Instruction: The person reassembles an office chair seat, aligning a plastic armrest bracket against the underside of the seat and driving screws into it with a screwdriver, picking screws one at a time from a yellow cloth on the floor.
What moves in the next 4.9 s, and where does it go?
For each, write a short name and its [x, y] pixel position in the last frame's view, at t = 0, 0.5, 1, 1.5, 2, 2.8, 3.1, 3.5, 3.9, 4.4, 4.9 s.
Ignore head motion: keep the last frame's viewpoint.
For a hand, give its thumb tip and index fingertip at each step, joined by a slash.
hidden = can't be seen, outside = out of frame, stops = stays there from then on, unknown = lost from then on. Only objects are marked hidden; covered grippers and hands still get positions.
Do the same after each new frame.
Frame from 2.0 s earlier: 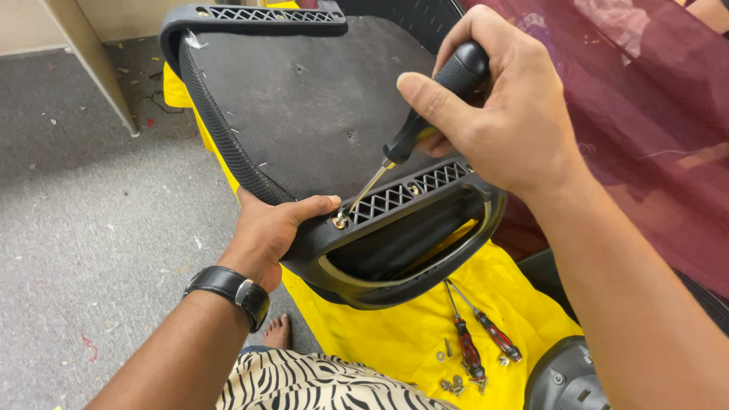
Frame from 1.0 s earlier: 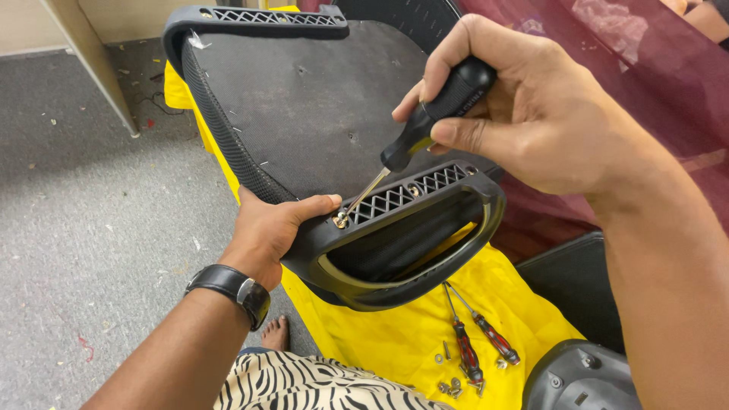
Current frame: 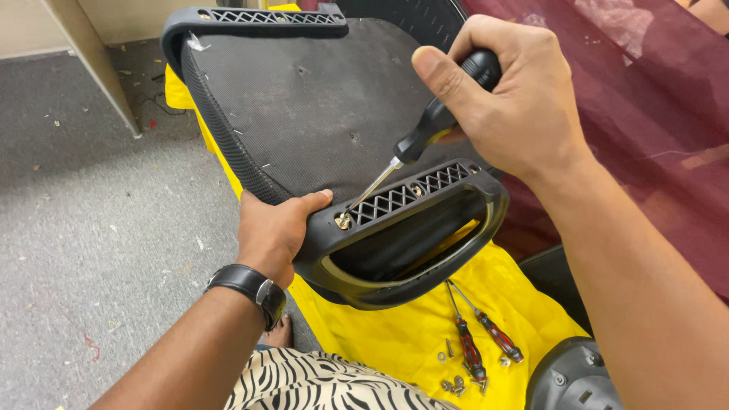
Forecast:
black-handled screwdriver: [421, 134] [425, 154] [438, 150] [428, 149] [416, 142] [405, 137] [409, 139] [404, 135] [403, 151] [402, 133] [407, 139]
right hand: [429, 54]/[422, 74] [505, 104]/[493, 104] [544, 16]/[503, 105] [525, 24]/[491, 101] [480, 24]/[459, 47] [419, 118]/[427, 73] [412, 119]/[432, 76] [398, 123]/[419, 65] [391, 130]/[418, 96] [384, 138]/[389, 68] [405, 114]/[445, 93]

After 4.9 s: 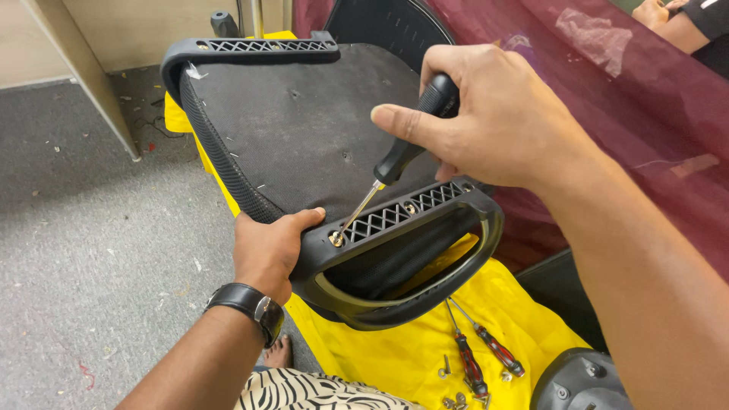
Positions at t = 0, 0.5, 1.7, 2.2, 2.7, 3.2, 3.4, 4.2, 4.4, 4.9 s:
black-handled screwdriver: [399, 156] [391, 159] [387, 160] [389, 152] [389, 166] [392, 159] [391, 157] [384, 165] [390, 159] [393, 161]
left hand: [318, 209]/[264, 209] [317, 209]/[272, 207] [315, 206]/[270, 204] [315, 207]/[271, 204] [314, 206]/[268, 205] [315, 206]/[273, 205] [315, 207]/[274, 203] [312, 208]/[278, 201] [313, 207]/[269, 205] [314, 206]/[268, 204]
right hand: [396, 133]/[434, 112] [388, 156]/[406, 120] [374, 145]/[395, 110] [369, 141]/[390, 87] [382, 146]/[424, 121] [390, 142]/[407, 116] [385, 155]/[397, 111] [393, 153]/[408, 129] [376, 163]/[381, 113] [396, 141]/[423, 125]

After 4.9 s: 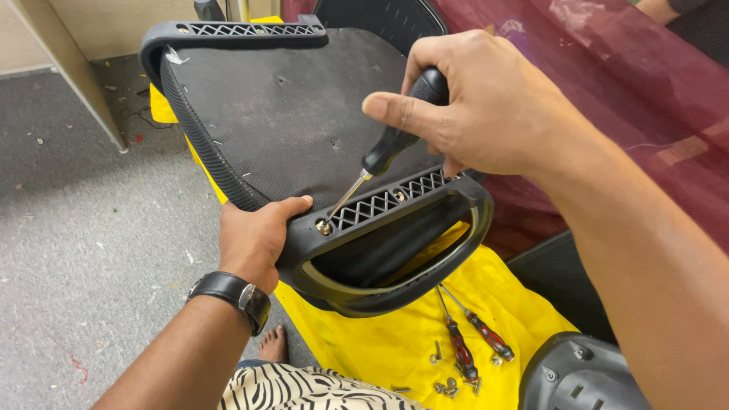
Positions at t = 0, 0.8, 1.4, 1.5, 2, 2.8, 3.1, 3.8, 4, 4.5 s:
black-handled screwdriver: [385, 149] [380, 152] [370, 149] [377, 152] [380, 150] [382, 157] [388, 149] [393, 154] stops
right hand: [388, 128]/[415, 112] [359, 148]/[364, 95] [379, 147]/[381, 96] [373, 136]/[401, 111] [379, 146]/[381, 104] [374, 132]/[416, 125] [382, 134]/[406, 101] [400, 164]/[395, 107] [407, 141]/[426, 119] [402, 145]/[410, 121]

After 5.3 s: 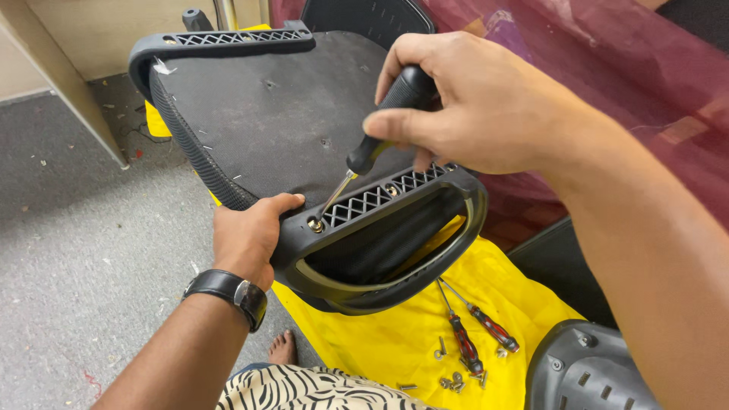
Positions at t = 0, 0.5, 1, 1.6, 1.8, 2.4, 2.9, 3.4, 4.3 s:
right hand: [380, 133]/[391, 113] [369, 124]/[401, 112] [374, 123]/[405, 111] [350, 119]/[378, 99] [349, 128]/[355, 90] [362, 137]/[376, 110] [356, 127]/[362, 89] [381, 144]/[395, 113] [378, 121]/[414, 116]

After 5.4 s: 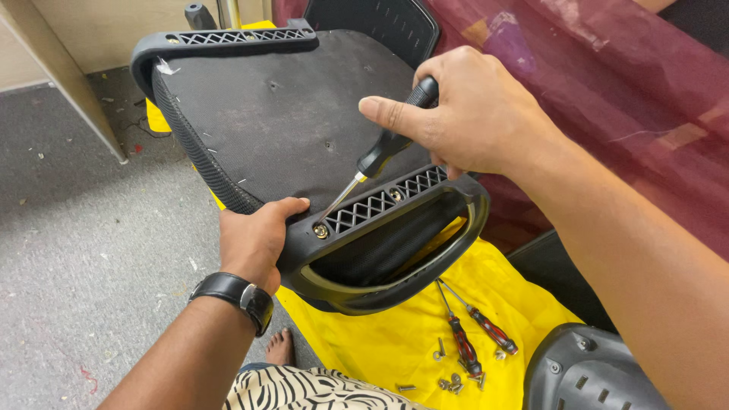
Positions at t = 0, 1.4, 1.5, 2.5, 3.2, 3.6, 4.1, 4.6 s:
black-handled screwdriver: [380, 153] [486, 300] [474, 306] [426, 274] stops
black plastic armrest: [379, 230] [405, 220] [405, 220] [403, 221] [401, 223] [403, 223] [389, 223] [382, 221]
left hand: [301, 199]/[266, 192] [388, 234]/[366, 176] [384, 240]/[383, 173] [412, 219]/[380, 177] [405, 214]/[380, 177] [408, 213]/[381, 177] [416, 225]/[434, 183] [388, 258]/[398, 234]
right hand: [374, 116]/[431, 134] [445, 321]/[450, 330] [434, 331]/[444, 330] [454, 329]/[459, 327] [449, 167]/[435, 204] [433, 170]/[420, 195] [435, 162]/[414, 191] [428, 170]/[424, 197]

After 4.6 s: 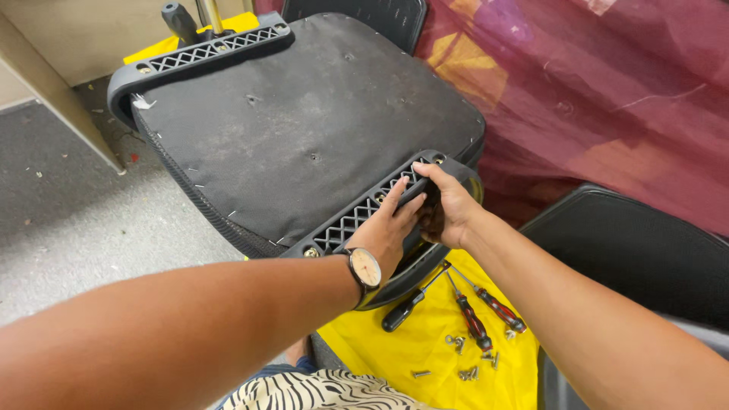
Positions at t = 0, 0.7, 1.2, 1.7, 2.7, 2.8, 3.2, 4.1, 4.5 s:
small silver screw: hidden hidden hidden hidden hidden hidden hidden [436, 164] [387, 193]
left hand: [386, 262]/[395, 235] [410, 274]/[406, 267] [400, 221]/[403, 246] [390, 226]/[378, 234] [399, 216]/[384, 226] [399, 216]/[385, 224] [400, 215]/[391, 220] [397, 206]/[375, 228] [400, 207]/[374, 237]
right hand: [419, 166]/[418, 194] [419, 166]/[409, 189] [417, 166]/[411, 190] [417, 168]/[420, 209] [424, 173]/[404, 188] [421, 175]/[400, 189] [422, 174]/[402, 194] [433, 170]/[426, 158] [395, 193]/[394, 184]

